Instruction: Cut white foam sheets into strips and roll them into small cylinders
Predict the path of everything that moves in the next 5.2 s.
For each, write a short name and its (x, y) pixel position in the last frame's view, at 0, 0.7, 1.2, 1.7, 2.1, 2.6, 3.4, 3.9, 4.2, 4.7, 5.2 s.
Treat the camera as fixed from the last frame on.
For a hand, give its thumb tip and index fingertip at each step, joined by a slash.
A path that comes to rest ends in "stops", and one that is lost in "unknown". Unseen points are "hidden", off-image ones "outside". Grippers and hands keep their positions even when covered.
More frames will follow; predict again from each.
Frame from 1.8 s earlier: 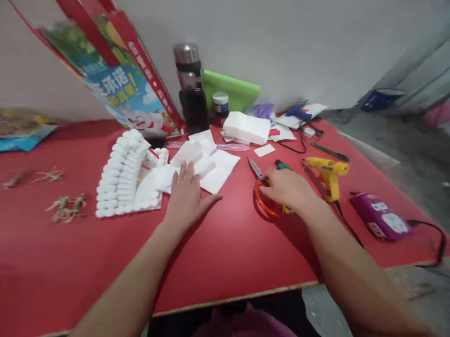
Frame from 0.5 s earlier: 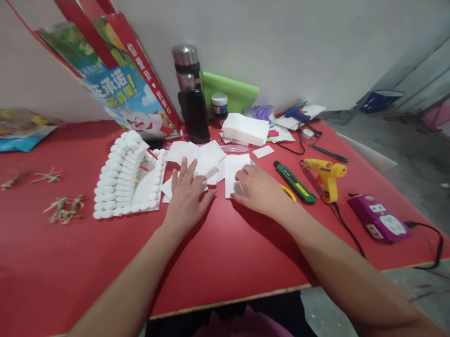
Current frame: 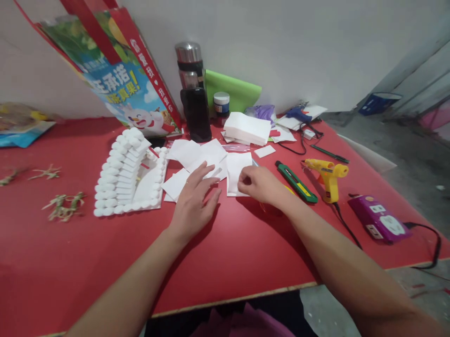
white foam sheet: (239, 174) (229, 183) (234, 220) (223, 180) (224, 180) (229, 178) (231, 184) (223, 178) (224, 179) (235, 188) (226, 219)
left hand: (219, 190)/(222, 182) (220, 191)/(228, 190) (217, 195)/(227, 195) (214, 182)/(214, 174) (205, 176)/(206, 166) (203, 179)/(204, 173) (210, 185)/(201, 184) (208, 175)/(208, 171) (208, 177)/(211, 174) (211, 196)/(213, 193) (231, 206)/(239, 219)
right hand: (243, 184)/(243, 186) (247, 162)/(245, 167) (228, 196)/(230, 186) (237, 169)/(243, 164) (246, 174)/(241, 161) (252, 167)/(249, 161) (247, 171)/(247, 167) (239, 175)/(235, 169) (245, 183)/(240, 168) (263, 178)/(256, 174) (246, 196)/(244, 202)

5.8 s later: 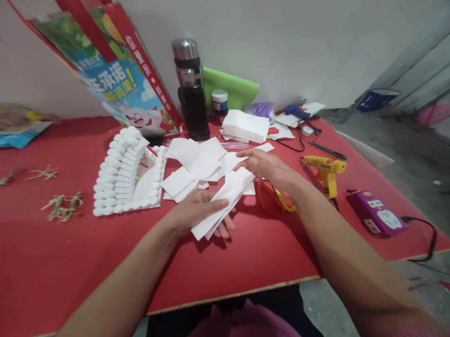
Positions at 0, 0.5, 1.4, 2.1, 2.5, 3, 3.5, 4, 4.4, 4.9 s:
red and yellow scissors: (271, 193) (271, 193) (278, 195) (249, 199) (249, 197) (269, 186) (280, 203) stops
white foam sheet: (224, 203) (230, 190) (211, 172) (217, 179) (217, 177) (188, 170) (188, 170) hidden hidden hidden
white foam sheet: (238, 169) (238, 169) (238, 169) (238, 169) (238, 169) (238, 169) (236, 175) (242, 157) (221, 183) (218, 185)
small stack of white foam sheets: (238, 172) (238, 172) (238, 172) (238, 172) (238, 172) (238, 172) (237, 175) (243, 159) (221, 185) (218, 187)
left hand: (233, 202)/(232, 217) (233, 205)/(230, 211) (218, 186)/(215, 184) (223, 191)/(221, 191) (224, 192)/(220, 191) (161, 154)/(196, 154) (197, 169)/(211, 166) (200, 171)/(210, 166) (211, 179)/(209, 166) (196, 165)/(216, 170)
right hand: (241, 165)/(237, 161) (252, 165)/(255, 169) (274, 206)/(267, 198) (245, 213)/(243, 200) (244, 214)/(249, 200) (262, 185)/(273, 182) (250, 191)/(250, 186) (264, 164)/(257, 161) (243, 180)/(242, 170) (232, 194)/(232, 181)

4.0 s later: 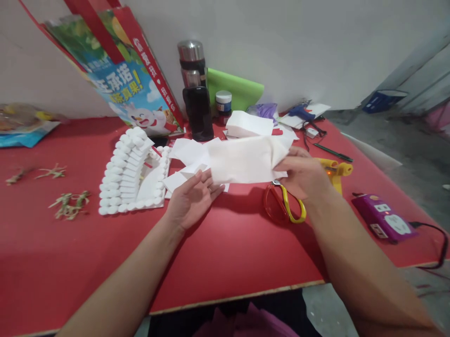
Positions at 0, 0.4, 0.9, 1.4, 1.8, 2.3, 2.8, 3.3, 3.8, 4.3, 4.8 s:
white foam sheet: (247, 159) (225, 185) (222, 186) (224, 188) (249, 140) (221, 178) (229, 183) (232, 182) (241, 194) (243, 194) (232, 178)
small stack of white foam sheets: (247, 161) (224, 187) (221, 188) (222, 192) (235, 209) stops
left hand: (204, 171)/(214, 167) (215, 180)/(212, 167) (200, 166)/(219, 171) (210, 171)/(216, 167) (202, 168)/(214, 165) (210, 176)/(203, 158) (212, 182)/(214, 175) (210, 183)/(213, 171) (207, 188)/(210, 189) (212, 186)/(215, 193) (215, 179)/(212, 178)
right hand: (269, 166)/(261, 163) (246, 181)/(245, 171) (235, 196)/(235, 182) (240, 190)/(243, 192) (275, 144)/(279, 151) (250, 154)/(245, 163) (243, 174)/(240, 168) (251, 174)/(246, 165) (258, 170)/(257, 172) (261, 156)/(256, 171) (250, 171)/(246, 166)

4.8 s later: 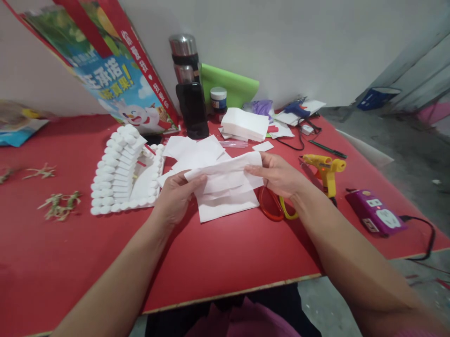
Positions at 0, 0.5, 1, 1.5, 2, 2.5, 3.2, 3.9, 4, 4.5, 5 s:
red and yellow scissors: (276, 199) (276, 199) (276, 199) (276, 199) (276, 199) (276, 199) (276, 199) (272, 186) (274, 184) (277, 203) (254, 205)
white foam sheet: (224, 175) (227, 177) (229, 179) (233, 182) (233, 182) (222, 204) (225, 198) (214, 181) (211, 180) (206, 174) (213, 181)
left hand: (209, 177)/(207, 176) (211, 182)/(216, 178) (210, 185)/(210, 179) (209, 191)/(211, 189) (222, 199)/(221, 188) (233, 211)/(231, 212) (234, 207)/(231, 211) (221, 191)/(219, 194) (219, 189)/(217, 192) (213, 184)/(217, 183) (219, 191)/(218, 193)
right hand: (244, 169)/(241, 163) (249, 177)/(245, 165) (255, 175)/(251, 169) (259, 166)/(261, 171) (247, 174)/(251, 164) (231, 188)/(229, 172) (226, 181)/(233, 177) (278, 201)/(276, 187) (280, 197)/(280, 181) (270, 220)/(265, 205) (248, 225)/(243, 203)

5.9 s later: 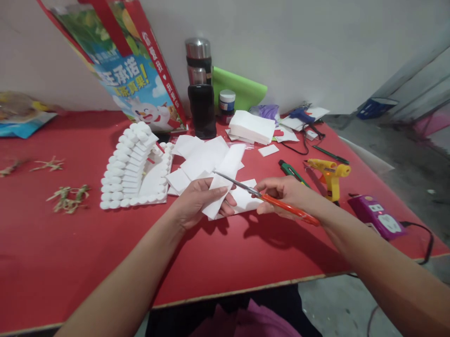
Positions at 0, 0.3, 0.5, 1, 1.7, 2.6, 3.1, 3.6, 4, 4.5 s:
red and yellow scissors: (266, 198) (271, 184) (281, 183) (299, 194) stops
white foam sheet: (224, 181) (205, 173) hidden hidden hidden hidden hidden hidden hidden hidden
white foam sheet: (240, 198) (240, 198) (240, 198) (240, 198) (243, 187) (216, 156) (270, 162) (250, 175) (245, 172) (253, 170)
left hand: (232, 190)/(230, 193) (197, 157)/(215, 162) (180, 151)/(210, 154) (193, 157)/(211, 154) (222, 179)/(220, 164) (188, 155)/(184, 158) (251, 220)/(268, 199) (210, 161)/(225, 171) (217, 172)/(214, 171) (216, 174)/(215, 165)
right hand: (252, 212)/(254, 199) (255, 187)/(264, 182) (279, 182)/(285, 178) (249, 186)/(245, 185) (249, 185)/(252, 185) (272, 137)/(259, 149) (246, 160)/(240, 164) (250, 166)/(240, 167) (248, 167)/(247, 168) (259, 164)/(254, 157)

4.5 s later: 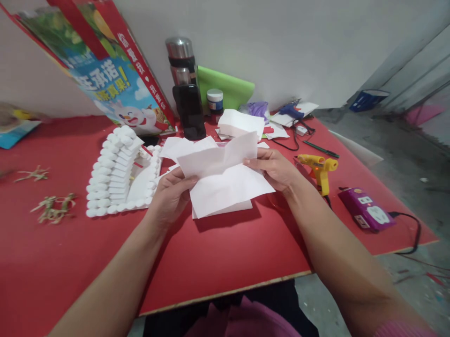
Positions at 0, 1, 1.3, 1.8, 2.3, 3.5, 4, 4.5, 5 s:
red and yellow scissors: (278, 194) (278, 194) (278, 194) (278, 194) (278, 194) (278, 194) (278, 194) (278, 194) (273, 181)
white foam sheet: (224, 173) (221, 182) (219, 176) (216, 178) (220, 179) (228, 181) (228, 186) (220, 198) (218, 187)
left hand: (201, 177)/(200, 167) (207, 183)/(197, 163) (205, 177)/(199, 174) (202, 170)/(207, 178) (210, 187)/(208, 193) (202, 185)/(211, 192) (220, 205)/(225, 194) (228, 210)/(225, 212) (223, 199)/(221, 199)
right hand: (244, 164)/(240, 157) (242, 165)/(241, 164) (239, 169)/(236, 163) (236, 182)/(235, 167) (242, 180)/(236, 172) (251, 154)/(249, 168) (237, 176)/(242, 170) (228, 172)/(240, 174) (281, 192)/(279, 181)

